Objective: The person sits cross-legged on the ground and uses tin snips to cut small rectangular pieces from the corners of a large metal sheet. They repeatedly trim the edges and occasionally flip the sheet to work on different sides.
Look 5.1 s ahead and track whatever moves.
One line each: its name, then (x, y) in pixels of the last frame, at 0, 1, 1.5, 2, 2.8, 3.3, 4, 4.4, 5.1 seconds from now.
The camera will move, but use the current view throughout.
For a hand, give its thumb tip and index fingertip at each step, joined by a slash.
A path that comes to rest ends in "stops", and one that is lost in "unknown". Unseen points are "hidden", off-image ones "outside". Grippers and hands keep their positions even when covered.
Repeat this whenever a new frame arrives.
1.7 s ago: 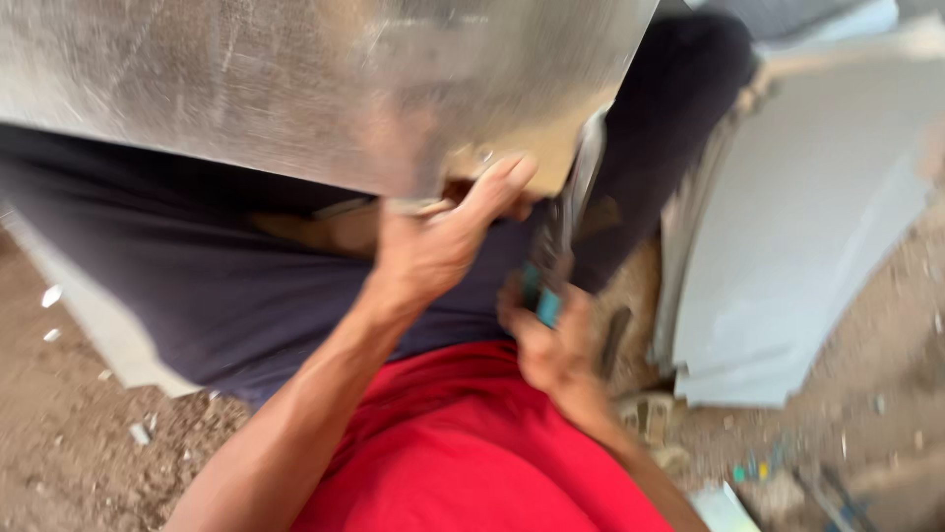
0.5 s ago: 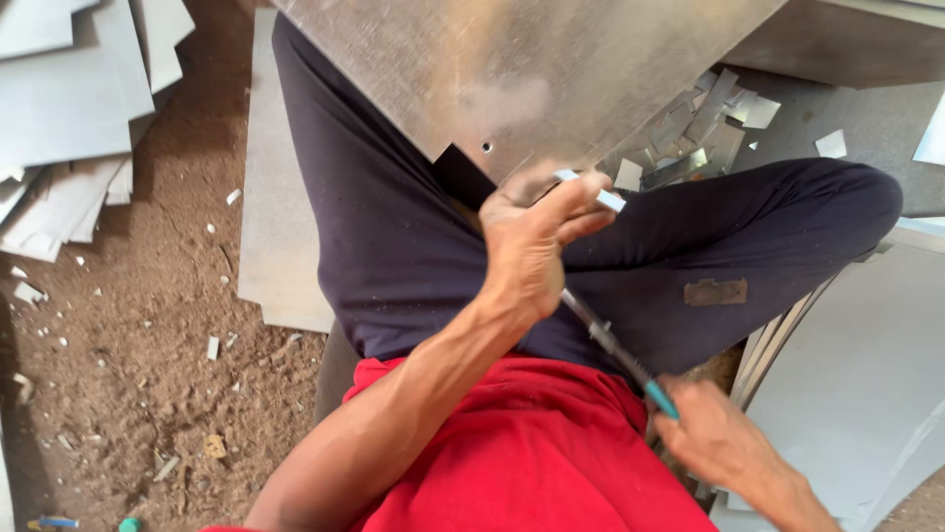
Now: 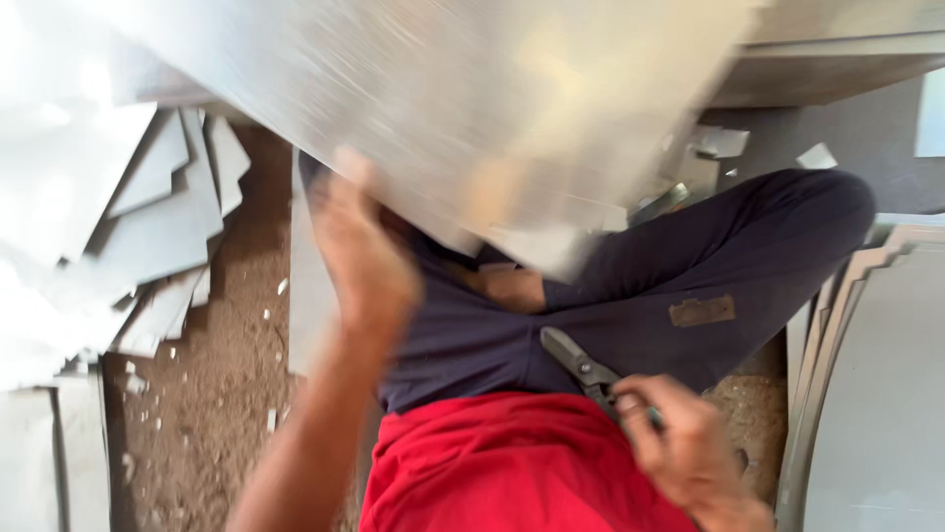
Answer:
tin snips with teal handles: (598, 381) (590, 362) stops
large shiny metal sheet with ring mark: (458, 96) (798, 41) outside outside outside outside stops
left hand: (372, 169)/(391, 175) (649, 51)/(624, 100) (562, 171)/(559, 200) outside outside outside outside outside (585, 156)/(571, 183)
right hand: (626, 400)/(621, 386) (832, 384)/(821, 385) outside (877, 15)/outside (917, 172)/(905, 180) outside outside/(939, 489) (842, 429)/(819, 420) (791, 377)/(790, 382)

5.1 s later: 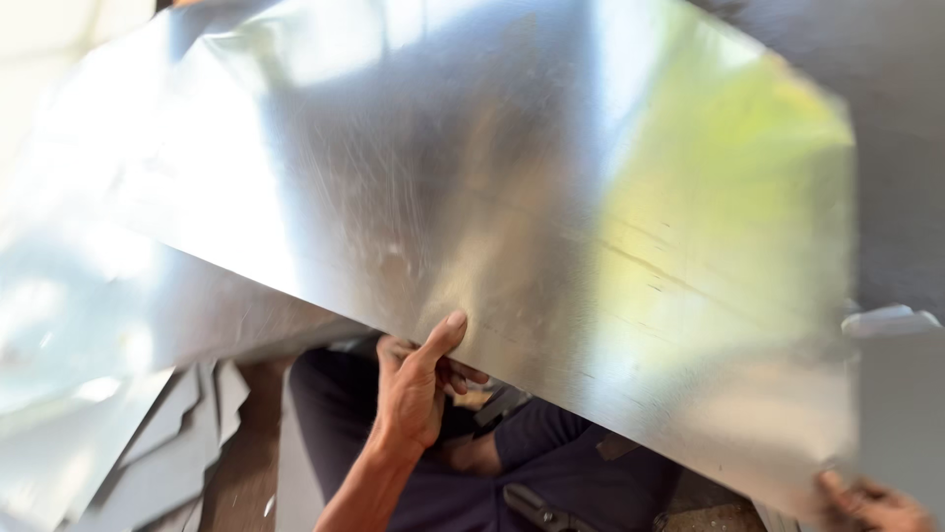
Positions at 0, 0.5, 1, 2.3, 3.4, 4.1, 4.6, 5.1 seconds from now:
tin snips with teal handles: (543, 513) (543, 513) (543, 513) (543, 513) outside (476, 433) (554, 425) (575, 441)
large shiny metal sheet: (487, 192) (360, 270) (396, 270) (438, 285) (341, 373) (298, 397) (351, 361) (446, 323)
small brown notched template plate: (616, 445) (616, 445) (656, 437) hidden (638, 382) stops
left hand: (457, 319)/(459, 338) (311, 362)/(326, 381) (509, 360)/(555, 308) (513, 340)/(567, 306) (331, 407)/(340, 410) (381, 465)/(403, 460) (404, 415)/(426, 414) (525, 356)/(545, 357)
right hand: (802, 466)/(811, 473) (680, 356)/(686, 349) (587, 402)/(591, 388) (569, 353)/(580, 347) outside (524, 477)/(515, 462) (591, 489)/(579, 474) (550, 521)/(538, 468)

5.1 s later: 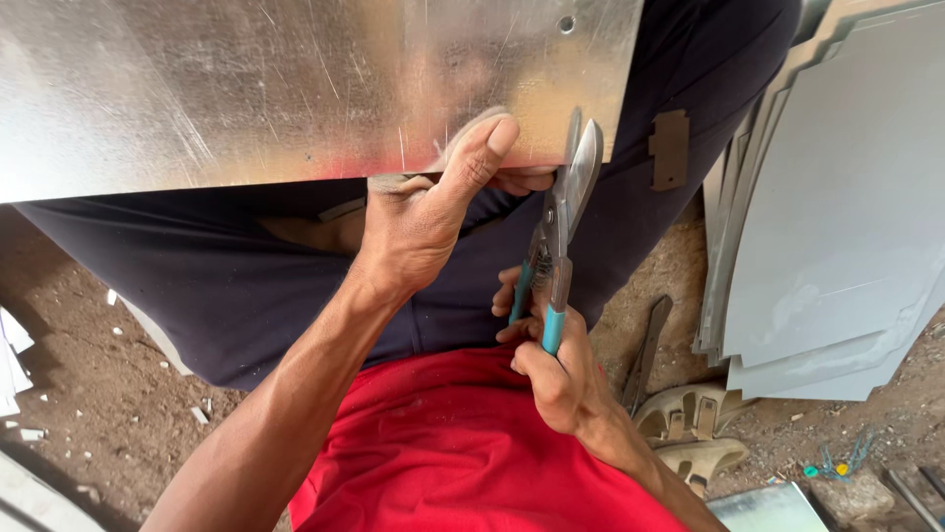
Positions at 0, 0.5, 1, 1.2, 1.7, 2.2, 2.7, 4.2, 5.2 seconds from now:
tin snips with teal handles: (557, 244) (558, 241) (547, 209) (555, 208) (602, 239) (635, 234) (543, 306) (656, 307) (628, 193)
large shiny metal sheet: (310, 81) (306, 70) (255, 56) (237, 55) (152, 36) outside outside outside outside
narrow rectangular metal strip: hidden hidden hidden hidden (563, 72) (548, 140) (533, 206) (533, 206) hidden
left hand: (503, 141)/(529, 127) (488, 154)/(493, 131) (473, 177)/(481, 156) (473, 184)/(487, 168) (569, 89)/(542, 40) (549, 61)/(520, 18) (511, 243)/(554, 269) (627, 277)/(649, 287) (602, 13)/(594, 1)
right hand: (530, 358)/(503, 280) (514, 316)/(497, 288) (498, 290)/(485, 275) (494, 282)/(487, 252) (576, 318)/(564, 313) (591, 320)/(575, 303) (556, 462)/(564, 442) (651, 436)/(582, 321) (581, 293)/(555, 221)

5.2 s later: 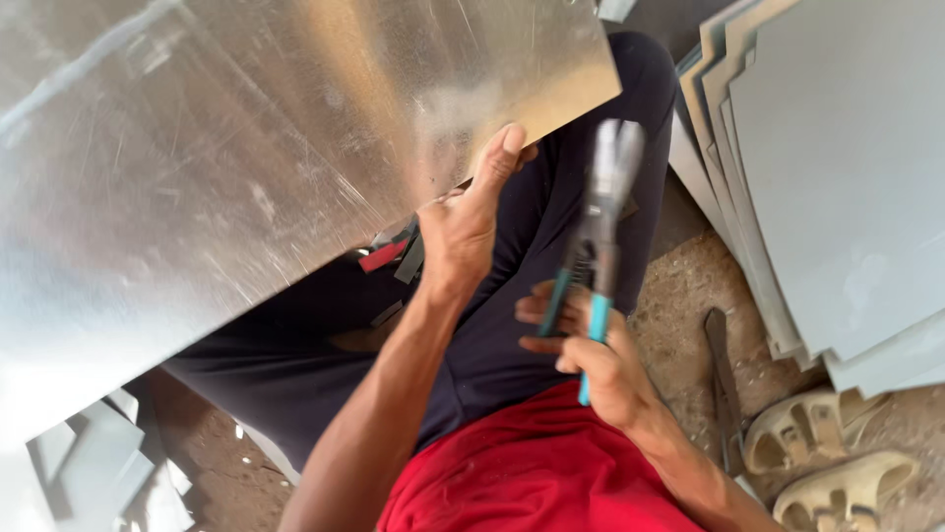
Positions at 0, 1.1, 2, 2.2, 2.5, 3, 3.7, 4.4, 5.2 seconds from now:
tin snips with teal handles: (598, 251) (570, 291) (471, 261) (470, 260) (471, 262) (602, 272) (572, 243) (601, 231) (587, 218)
large shiny metal sheet: (251, 140) (272, 175) (186, 311) (177, 315) (181, 317) (254, 225) (317, 173) (308, 179) (285, 177)
left hand: (512, 138)/(513, 125) (508, 190)/(520, 182) (315, 333)/(287, 293) (320, 334)/(300, 296) (329, 341)/(317, 311) (378, 252)/(387, 236) (461, 175)/(473, 155) (467, 173)/(474, 154) (444, 161)/(466, 150)
right hand: (569, 348)/(535, 290) (575, 372)/(546, 342) (525, 297)/(509, 277) (517, 290)/(521, 277) (521, 286)/(526, 277) (623, 356)/(590, 328) (566, 327)/(547, 312) (623, 302)/(606, 284) (637, 295)/(612, 267)

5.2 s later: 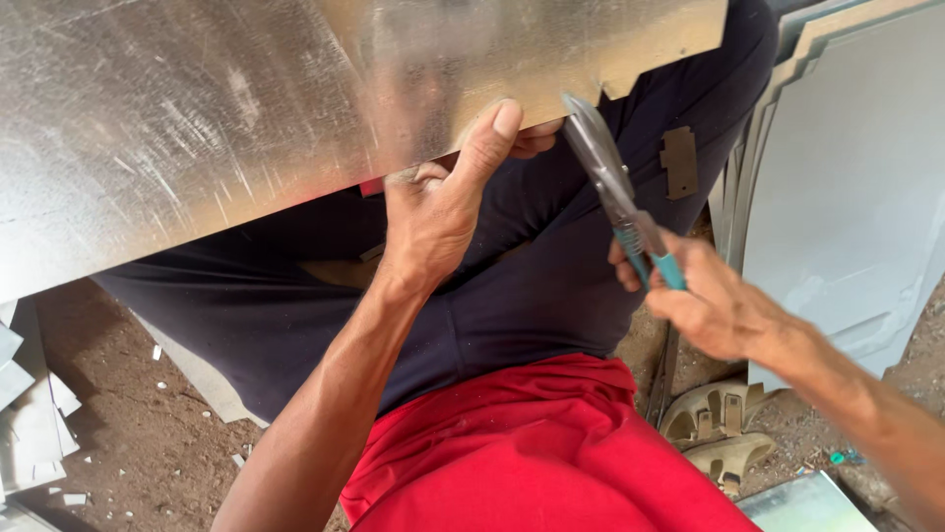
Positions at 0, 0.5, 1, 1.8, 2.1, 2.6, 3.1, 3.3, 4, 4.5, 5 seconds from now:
tin snips with teal handles: (620, 207) (629, 190) (608, 188) (543, 253) (517, 195) (507, 218) (508, 191) (571, 159) (575, 224) (390, 278) (250, 297)
large shiny metal sheet: (295, 96) (297, 86) (307, 62) (212, 143) (210, 137) (176, 131) (180, 126) (147, 129) (127, 173) (31, 273) outside
left hand: (513, 119)/(531, 106) (524, 123)/(523, 97) (580, 96)/(571, 75) (285, 182)/(333, 165) (299, 163)/(353, 138) (386, 119)/(400, 83) (427, 94)/(436, 62) (454, 67)/(467, 46) (21, 354)/(34, 284) (139, 279)/(149, 244) (16, 384)/(59, 342)
right hand: (662, 300)/(633, 263) (641, 298)/(614, 260) (574, 281)/(576, 265) (589, 324)/(554, 285) (575, 279)/(542, 244) (489, 334)/(463, 273) (488, 269)/(497, 255) (603, 257)/(614, 240) (572, 309)/(560, 294) (438, 341)/(425, 319) (326, 349)/(309, 323)

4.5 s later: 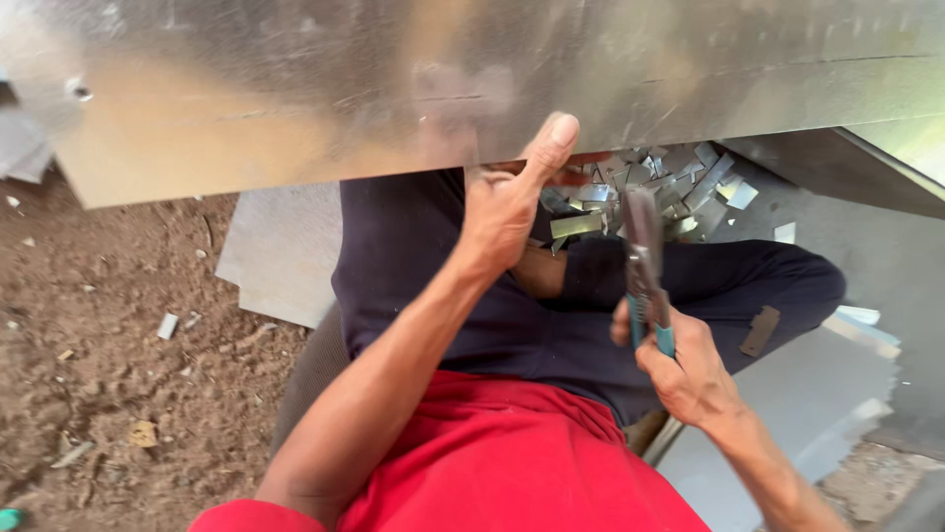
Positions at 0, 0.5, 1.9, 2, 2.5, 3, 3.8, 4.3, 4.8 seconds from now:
tin snips with teal handles: (645, 281) (551, 214) (771, 238) (757, 296) (722, 389) stops
large shiny metal sheet: (487, 74) (394, 70) (563, 72) (568, 70) (612, 95) (728, 151) (782, 88) (799, 86) (744, 51)
small brown notched template plate: (759, 331) (759, 331) (759, 331) (759, 331) (817, 330) (841, 332) (854, 270) (862, 231) hidden
left hand: (544, 143)/(549, 125) (413, 133)/(441, 130) (743, 132)/(737, 125) (776, 148)/(765, 145) (696, 258)/(695, 217) (631, 268)/(621, 274) (813, 261)/(787, 270) (820, 259)/(793, 281) (788, 257)/(756, 269)
right hand: (643, 350)/(624, 327) (588, 295)/(564, 266) (769, 330)/(792, 321) (757, 364)/(774, 351) (836, 340)/(878, 344) (903, 350)/(931, 339) outside (933, 280)/outside (942, 301)/(925, 280)

